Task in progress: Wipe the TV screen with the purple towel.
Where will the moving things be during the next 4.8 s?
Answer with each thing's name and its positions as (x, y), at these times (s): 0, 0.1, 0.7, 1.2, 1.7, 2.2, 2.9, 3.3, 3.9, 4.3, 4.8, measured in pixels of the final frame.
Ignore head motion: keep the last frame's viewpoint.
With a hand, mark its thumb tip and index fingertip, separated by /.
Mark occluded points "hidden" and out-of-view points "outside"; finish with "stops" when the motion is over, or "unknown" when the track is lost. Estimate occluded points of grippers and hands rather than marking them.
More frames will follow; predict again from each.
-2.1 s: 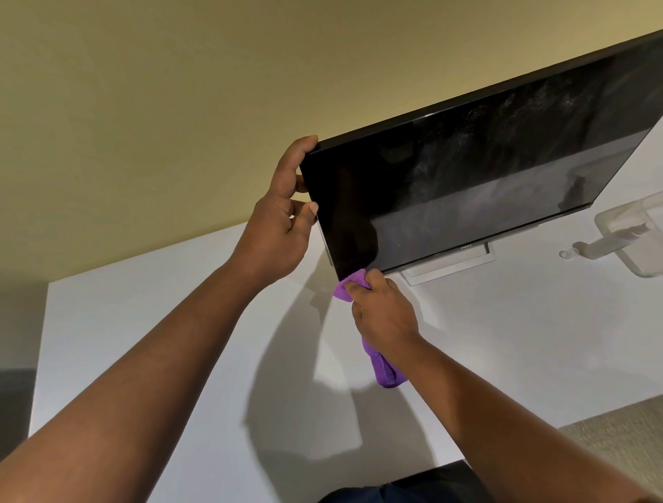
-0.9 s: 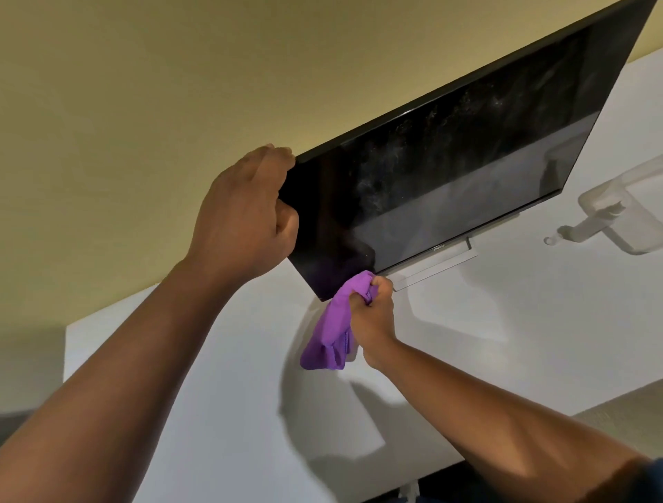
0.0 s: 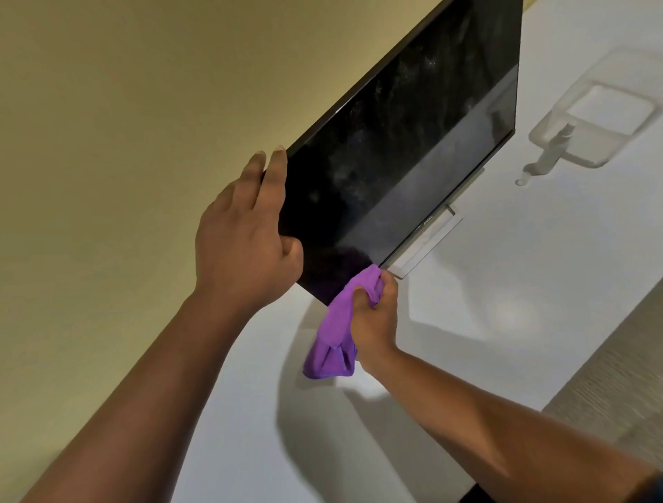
purple towel: (339, 324) (346, 292) (347, 304) (354, 299) (378, 284) (387, 256) (382, 268) (375, 273) (348, 240) (361, 222) (370, 202)
left hand: (278, 240)/(273, 156) (278, 239)/(274, 154) (294, 214)/(297, 133) (295, 197)/(311, 114) (303, 203)/(312, 115) (304, 201)/(315, 119) (303, 200)/(316, 120) (301, 201)/(316, 124) (301, 201)/(317, 127) (300, 200)/(317, 125) (293, 197)/(311, 128)
right hand: (359, 279)/(377, 264) (354, 261)/(375, 242) (361, 274)/(375, 255) (377, 267)/(394, 248) (403, 252)/(415, 242) (405, 227)/(420, 210) (408, 237)/(421, 224) (397, 244)/(409, 229) (353, 239)/(361, 211) (367, 216)/(378, 188) (363, 199)/(377, 176)

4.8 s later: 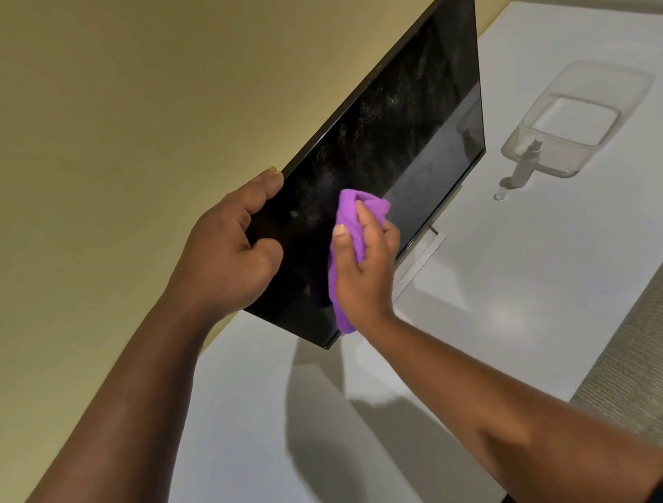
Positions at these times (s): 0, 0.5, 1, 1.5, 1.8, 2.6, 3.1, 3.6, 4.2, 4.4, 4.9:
purple towel: (347, 239) (333, 227) (317, 223) (314, 236) (337, 199) (341, 183) (301, 187) (279, 223) (323, 234) (335, 186) (373, 268)
left hand: (263, 249)/(277, 176) (260, 247)/(279, 175) (259, 247)/(277, 174) (260, 247)/(278, 174) (260, 247)/(279, 174) (263, 246)/(267, 168) (260, 246)/(265, 172) (260, 243)/(257, 165) (266, 246)/(282, 164) (289, 231)/(299, 151) (319, 187)/(317, 110)
right hand: (339, 237)/(351, 211) (329, 239)/(337, 208) (320, 239)/(327, 207) (319, 252)/(318, 220) (327, 215)/(338, 181) (340, 181)/(345, 146) (298, 209)/(293, 169) (282, 246)/(268, 212) (332, 232)/(330, 196) (326, 191)/(336, 147) (386, 237)/(405, 210)

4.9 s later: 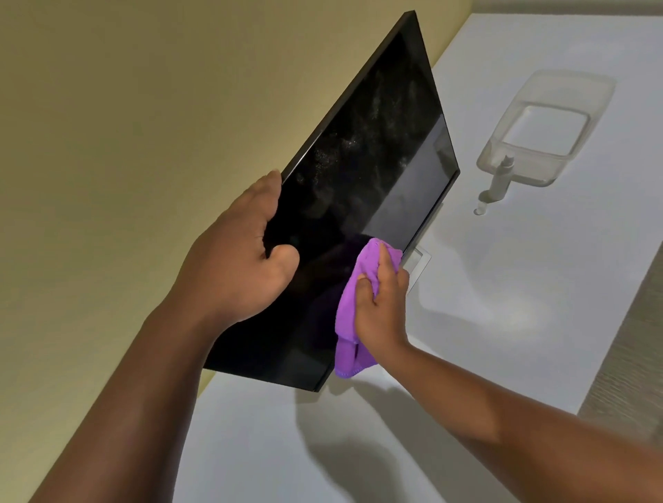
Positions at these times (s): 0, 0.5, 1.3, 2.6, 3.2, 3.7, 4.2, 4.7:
purple towel: (354, 306) (366, 298) (360, 289) (343, 274) (359, 280) (349, 246) (326, 252) (343, 254)
left hand: (279, 247)/(272, 166) (294, 256)/(284, 161) (298, 256)/(286, 163) (296, 261)/(286, 172) (299, 261)/(292, 170) (301, 258)/(297, 170) (294, 258)/(296, 172) (294, 258)/(297, 170)
right hand: (365, 274)/(381, 243) (372, 286)/(373, 269) (373, 262)/(380, 246) (350, 254)/(355, 234) (378, 251)/(381, 237) (353, 233)/(358, 211) (334, 257)/(331, 227) (349, 240)/(350, 212)

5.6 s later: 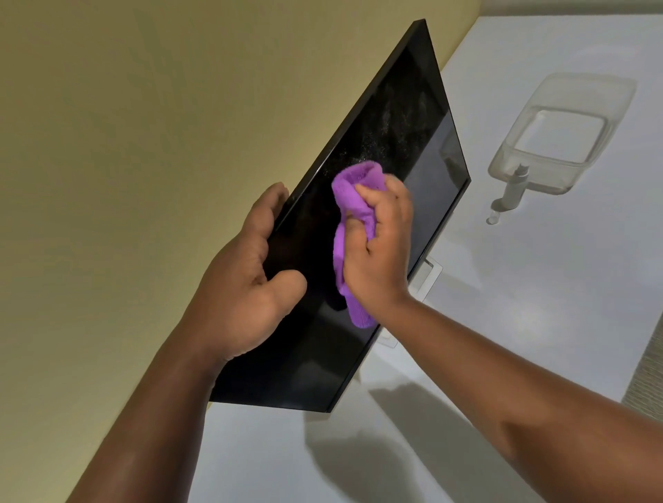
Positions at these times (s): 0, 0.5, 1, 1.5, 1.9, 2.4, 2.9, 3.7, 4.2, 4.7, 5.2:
purple towel: (350, 221) (324, 198) (308, 246) (333, 222) (325, 236) (335, 234) (348, 269) (385, 309) (384, 290) (383, 287) (404, 273)
left hand: (294, 282)/(284, 182) (293, 281)/(264, 172) (289, 274)/(236, 163) (288, 279)/(242, 164) (292, 283)/(270, 180) (292, 282)/(290, 194) (289, 285)/(288, 197) (292, 288)/(288, 195) (293, 286)/(290, 194) (311, 281)/(294, 182) (342, 203)/(323, 125)
right hand: (357, 215)/(359, 195) (325, 208)/(322, 170) (285, 229)/(269, 212) (331, 194)/(309, 165) (334, 222)/(332, 182) (340, 229)/(341, 201) (350, 236)/(361, 212) (397, 273)/(401, 260) (401, 260)/(397, 254) (393, 257)/(395, 241) (412, 243)/(429, 228)

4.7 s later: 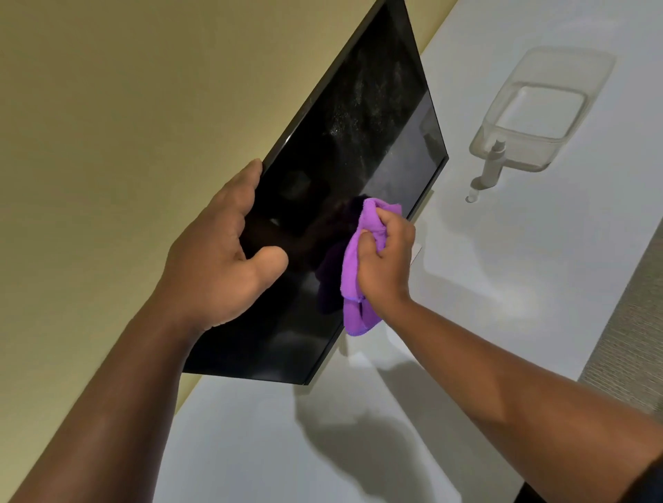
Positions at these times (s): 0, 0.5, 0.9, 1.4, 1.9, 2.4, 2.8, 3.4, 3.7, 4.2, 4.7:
purple towel: (357, 264) (379, 251) (386, 267) (379, 240) (363, 233) (371, 252) (379, 258) (380, 244) (381, 252) (381, 225) (363, 197)
left hand: (272, 251)/(257, 154) (306, 176)/(288, 97) (306, 181)/(294, 97) (309, 179)/(294, 98) (306, 182)/(293, 99) (305, 185)/(296, 97) (305, 184)/(295, 100) (302, 184)/(297, 100) (302, 183)/(297, 98) (302, 182)/(298, 99) (302, 183)/(296, 103)
right hand: (368, 234)/(369, 218) (387, 220)/(404, 205) (400, 238)/(417, 222) (391, 209)/(398, 192) (372, 210)/(375, 200) (391, 224)/(392, 210) (398, 226)/(397, 208) (387, 215)/(391, 202) (398, 220)/(401, 211) (391, 193)/(392, 182) (364, 185)/(371, 165)

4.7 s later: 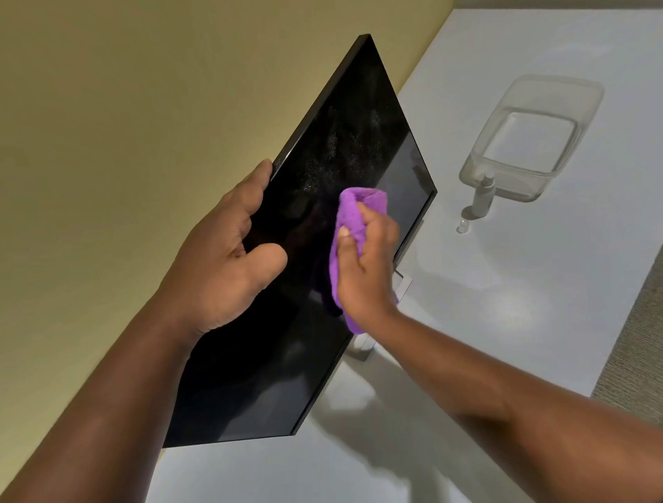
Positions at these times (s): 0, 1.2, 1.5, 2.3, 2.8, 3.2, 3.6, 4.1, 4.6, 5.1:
purple towel: (346, 244) (336, 222) (353, 252) (335, 226) (327, 188) (322, 158) (310, 166) (313, 157) (297, 169) (291, 184)
left hand: (270, 258)/(268, 163) (275, 257)/(266, 157) (274, 257)/(269, 158) (272, 256)/(268, 160) (271, 255)/(267, 164) (276, 257)/(255, 154) (273, 250)/(203, 117) (254, 249)/(185, 124) (221, 240)/(159, 127) (206, 214)/(160, 126)
right hand: (346, 233)/(353, 210) (342, 204)/(355, 179) (362, 219)/(370, 191) (345, 217)/(341, 184) (331, 177)/(340, 141) (327, 145)/(319, 104) (292, 159)/(276, 142) (294, 164)/(274, 141) (284, 177)/(260, 156) (280, 193)/(256, 167)

